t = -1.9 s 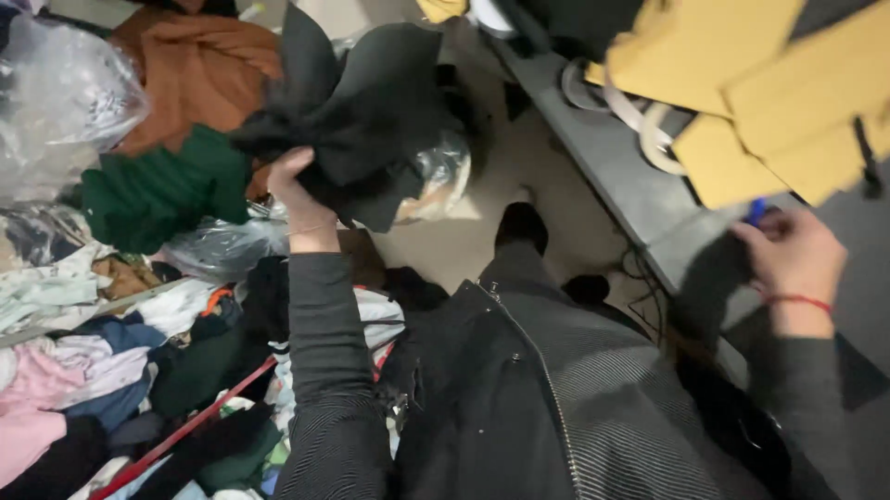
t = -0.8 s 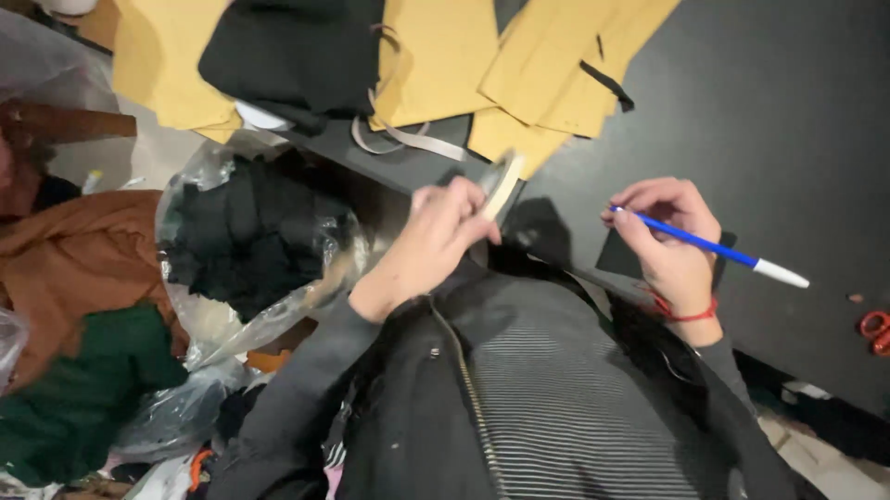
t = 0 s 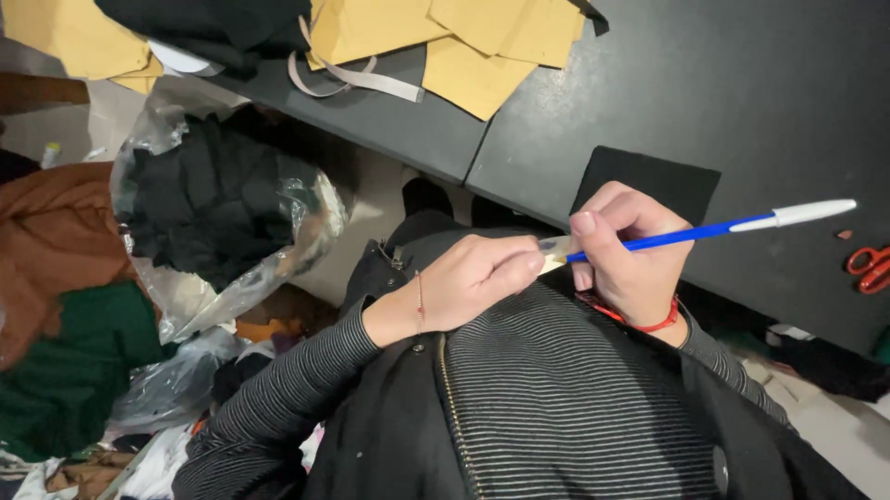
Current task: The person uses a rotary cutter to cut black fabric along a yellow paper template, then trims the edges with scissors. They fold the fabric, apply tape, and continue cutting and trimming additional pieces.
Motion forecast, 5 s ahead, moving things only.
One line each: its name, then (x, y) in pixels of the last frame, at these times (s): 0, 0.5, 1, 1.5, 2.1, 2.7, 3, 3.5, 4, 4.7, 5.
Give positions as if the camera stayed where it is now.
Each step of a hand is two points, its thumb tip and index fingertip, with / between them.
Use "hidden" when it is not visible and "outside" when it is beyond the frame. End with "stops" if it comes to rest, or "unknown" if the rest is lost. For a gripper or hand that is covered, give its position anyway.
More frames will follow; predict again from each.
blue pen with white cap: (712, 231) (713, 233) (722, 229) (653, 292) (636, 294) (759, 116) (691, 166) (679, 148) (675, 167) (741, 165) (767, 170)
masking tape roll: (551, 256) (550, 253) (556, 254) (526, 203) (646, 194) (756, 186) stops
small piece of masking tape: hidden hidden hidden hidden (563, 228) (763, 62) (739, 79) (697, 108) (652, 140) (699, 131) (710, 139)
small black fabric rectangle: hidden hidden hidden hidden hidden hidden hidden (525, 140) (535, 143) (638, 205) (659, 216)
left hand: (538, 261)/(523, 279) (540, 262)/(525, 277) (542, 263)/(528, 275) (542, 231)/(527, 234) (545, 125)/(545, 121) (389, 87)/(386, 39) (361, 121)/(362, 84) (535, 214)/(556, 201) (560, 229)/(582, 215) (641, 174)/(612, 182) (641, 200)/(617, 202)
right hand: (586, 216)/(593, 240) (574, 219)/(589, 247) (587, 210)/(601, 242) (564, 214)/(563, 199) (601, 200)/(595, 203) (738, 115)/(759, 78) (650, 140)/(686, 80) (612, 190)/(688, 116) (607, 204)/(654, 144) (663, 214)/(705, 140) (685, 230)/(725, 152)

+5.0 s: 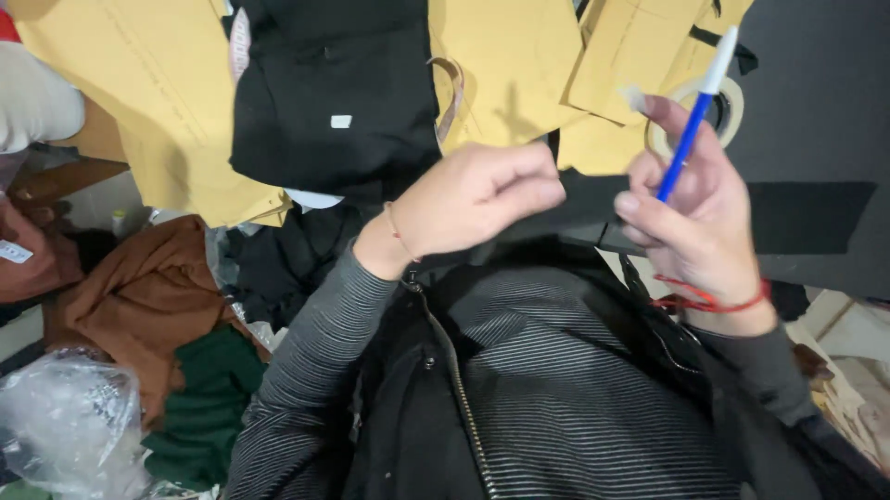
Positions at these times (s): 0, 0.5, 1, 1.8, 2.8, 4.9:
blue pen with white cap: (697, 117) (724, 103) (680, 105) (702, 208) (822, 151) (822, 151)
small piece of masking tape: (633, 99) hidden hidden (661, 237) hidden (689, 236)
small black fabric rectangle: (584, 206) (598, 169) (568, 173) (568, 173) (636, 181) hidden
folded black fabric panels: (334, 90) (354, 99) (267, 90) (519, 57) (526, 84) (579, 149)
folded black fabric panels: hidden hidden hidden (313, 79) (313, 79) (357, 99)
left hand: (559, 195)/(547, 198) (393, 188)/(391, 145) (374, 30)/outside (521, 93)/(521, 66) (565, 160)/(563, 130) (351, 44)/outside
right hand: (632, 203)/(659, 103) (707, 153)/(742, 120) (693, 115)/(697, 107) (661, 236)/(669, 232) (625, 178)/(658, 155) unknown

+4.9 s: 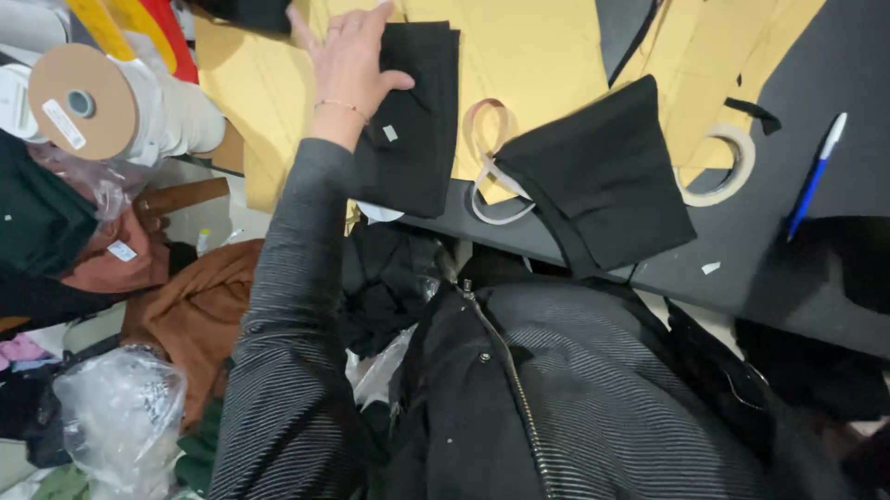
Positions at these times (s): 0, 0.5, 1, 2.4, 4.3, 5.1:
folded black fabric panels: (406, 118) (408, 118) (397, 113) (638, 180) (340, 381) outside
left hand: (406, 79)/(386, 7) (409, 85)/(395, 35) (382, 191)/(398, 180) (591, 216)/(624, 152) (367, 389)/(367, 367) outside

